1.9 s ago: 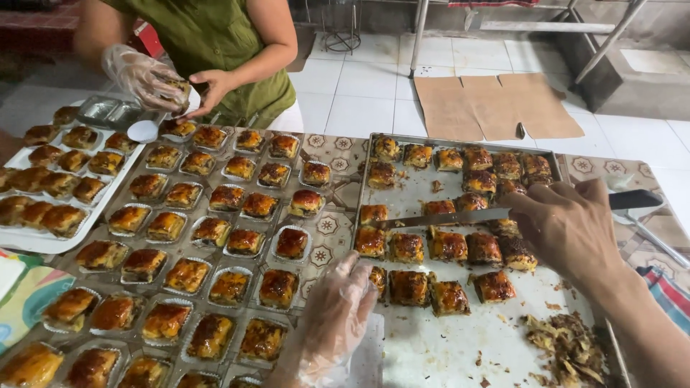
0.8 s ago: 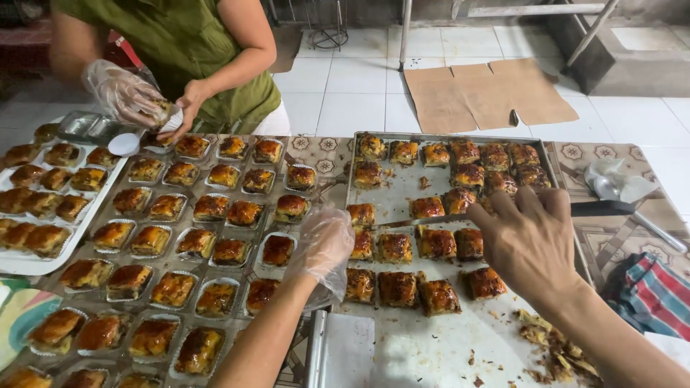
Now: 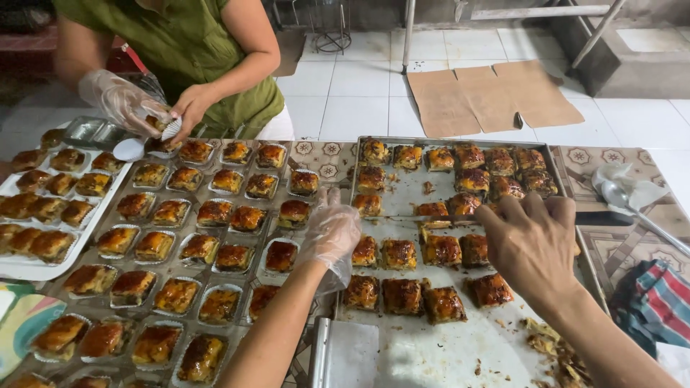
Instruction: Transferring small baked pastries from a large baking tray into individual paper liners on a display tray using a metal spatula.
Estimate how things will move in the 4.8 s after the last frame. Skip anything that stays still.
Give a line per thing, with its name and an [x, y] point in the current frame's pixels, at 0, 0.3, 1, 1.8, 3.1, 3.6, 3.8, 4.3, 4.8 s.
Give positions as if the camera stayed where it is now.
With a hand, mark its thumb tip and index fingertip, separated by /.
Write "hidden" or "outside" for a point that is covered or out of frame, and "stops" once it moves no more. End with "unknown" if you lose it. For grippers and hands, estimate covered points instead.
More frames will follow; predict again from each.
long metal spatula with black handle: [485, 219] [484, 214] [496, 216] [508, 222] outside [658, 386] outside outside [554, 325]
left hand: [357, 229]/[356, 216] [356, 221]/[353, 201] [352, 223]/[356, 203] [371, 217]/[372, 226] [480, 255]/[479, 276] [583, 337]/[578, 339] [583, 345]/[581, 346] [404, 338]/[402, 327] [350, 265]/[357, 245]
right hand: [493, 218]/[488, 217] [490, 214]/[490, 214] [513, 219]/[498, 212] [516, 230]/[510, 214] outside unknown

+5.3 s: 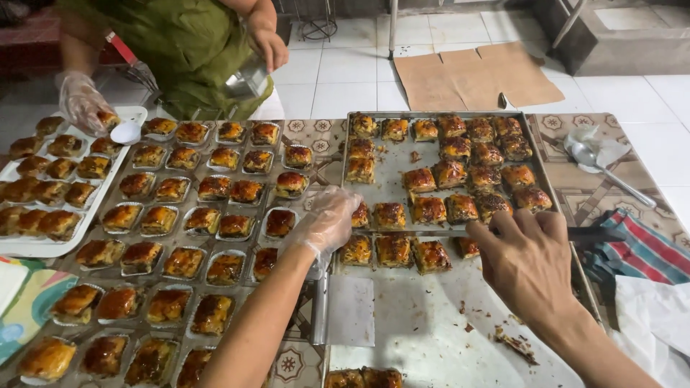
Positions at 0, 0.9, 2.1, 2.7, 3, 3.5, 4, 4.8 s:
long metal spatula with black handle: [485, 233] [501, 219] [502, 192] [502, 182] [489, 168] [501, 147] [504, 142] [472, 148]
glazed square pastry: [358, 214] [361, 195] hidden hidden hidden hidden hidden hidden
glazed square pastry: [389, 216] [389, 216] [393, 190] [395, 181] [396, 166] [401, 145] [400, 142] [390, 145]
left hand: [330, 216]/[348, 222] [336, 194]/[354, 191] [371, 198]/[379, 175] [381, 175]/[382, 173] [381, 161]/[386, 163] [382, 151]/[389, 138] [385, 170]/[391, 160] [361, 177]/[362, 171]
right hand: [503, 238]/[477, 226] [510, 225]/[493, 211] [520, 211]/[494, 200] [504, 185]/[495, 176] [495, 169]/[489, 168] [499, 157]/[498, 159] [498, 157]/[501, 153] [461, 163]/[457, 160]

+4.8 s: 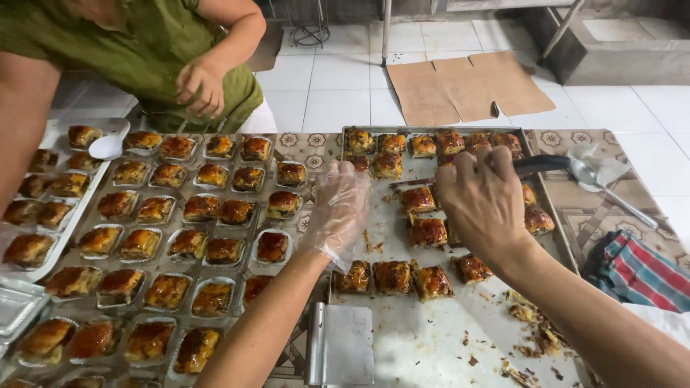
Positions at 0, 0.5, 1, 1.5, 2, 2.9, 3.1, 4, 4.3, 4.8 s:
long metal spatula with black handle: [474, 174] [459, 163] [457, 159] [459, 174] [467, 181] [473, 201] [472, 212] [491, 213] [563, 223] [565, 204]
left hand: [357, 200]/[357, 193] [354, 204]/[356, 200] [349, 201]/[349, 197] [348, 203]/[348, 196] [343, 212]/[347, 210] [334, 227]/[343, 224] [339, 235]/[344, 233] [346, 244]/[350, 252] [358, 234]/[362, 252] [406, 217]/[400, 216]
right hand: [463, 190]/[458, 185] [446, 182]/[444, 176] [449, 179]/[443, 170] [445, 191]/[437, 177] [453, 192]/[448, 189] [467, 217]/[455, 213] [470, 229]/[457, 225] [492, 221]/[484, 225] [561, 226]/[554, 224] [573, 213]/[566, 197]

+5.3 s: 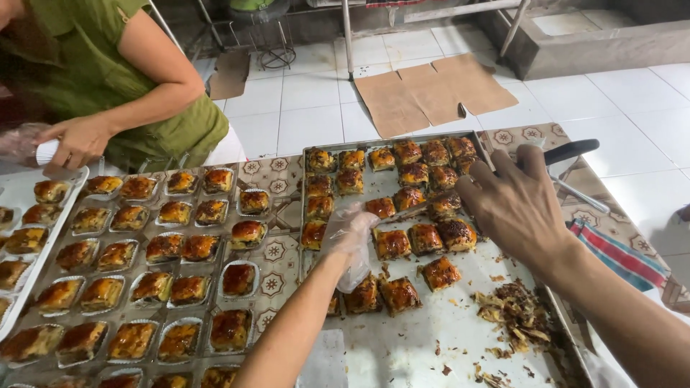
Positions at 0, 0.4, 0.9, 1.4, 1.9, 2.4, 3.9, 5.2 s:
long metal spatula with black handle: [474, 189] [475, 164] [474, 152] [502, 181] [539, 218] [509, 203] hidden [493, 245]
glazed square pastry: [379, 208] [379, 192] [381, 180] stops
glazed square pastry: [391, 244] [391, 244] [391, 244] [391, 244] [397, 244] [379, 227] [352, 207] [352, 207]
glazed square pastry: [360, 296] [360, 296] [360, 296] [360, 296] [360, 296] [360, 296] [362, 293] [364, 236]
left hand: [375, 220]/[362, 208] [379, 202]/[370, 197] [375, 194]/[368, 188] [382, 246]/[389, 222] [383, 256]/[404, 228] [358, 229]/[380, 227] [359, 307]/[354, 273] [343, 244]/[360, 228]
right hand: [472, 193]/[483, 194] [481, 177]/[474, 178] [484, 160]/[473, 162] [576, 205]/[556, 195] [527, 227]/[510, 216] [507, 213]/[489, 206] [542, 292]/[533, 276] [503, 247]/[487, 242]

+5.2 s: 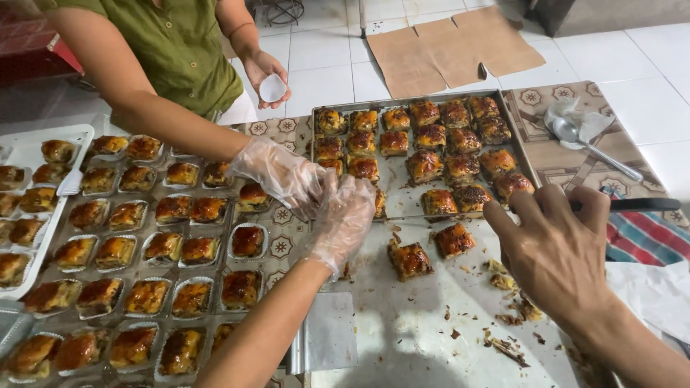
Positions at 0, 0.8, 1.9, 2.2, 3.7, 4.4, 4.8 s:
long metal spatula with black handle: [512, 212] [509, 281] [479, 260] [461, 231] [561, 279] [550, 346] [518, 356]
glazed square pastry: hidden [335, 266] [333, 238] [331, 212] [328, 204] stops
glazed square pastry: [410, 260] [410, 260] [410, 260] [410, 260] [410, 260] [401, 280] [405, 285]
left hand: [352, 209]/[369, 194] [305, 272]/[331, 246] [304, 241]/[333, 214] [311, 219]/[323, 192] [410, 293]/[389, 269] [415, 309]/[395, 247] [419, 309]/[398, 269]
right hand: [523, 214]/[506, 209] [501, 295]/[484, 276] [490, 258]/[460, 248] [465, 235]/[452, 223] [584, 311]/[575, 270] outside/[598, 364] outside/[537, 364]

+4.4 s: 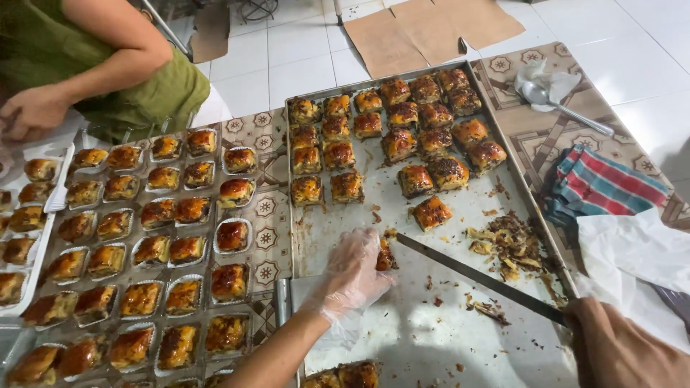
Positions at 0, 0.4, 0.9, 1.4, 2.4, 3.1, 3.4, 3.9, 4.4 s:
long metal spatula with black handle: [523, 299] [492, 311] [513, 331] [506, 259] [539, 291] [570, 307] [543, 314] [504, 289] [446, 246]
glazed square pastry: [382, 254] [385, 257] [385, 254] [382, 257] [381, 257] [382, 264] [379, 265] [363, 248] [319, 222]
left hand: [397, 280]/[373, 224] [399, 279]/[377, 243] [396, 274]/[379, 250] [396, 278]/[370, 225] [357, 261]/[368, 236] [362, 269]/[376, 237] [360, 261]/[376, 230] [345, 250]/[358, 229] [305, 233]/[310, 216]
right hand: [573, 337]/[567, 310] [533, 358]/[510, 316] [545, 383]/[528, 332] [515, 264]/[490, 234] [546, 309]/[523, 263] [613, 319]/[589, 299] [583, 325]/[562, 313] [524, 301]/[502, 279] [447, 251]/[435, 234]

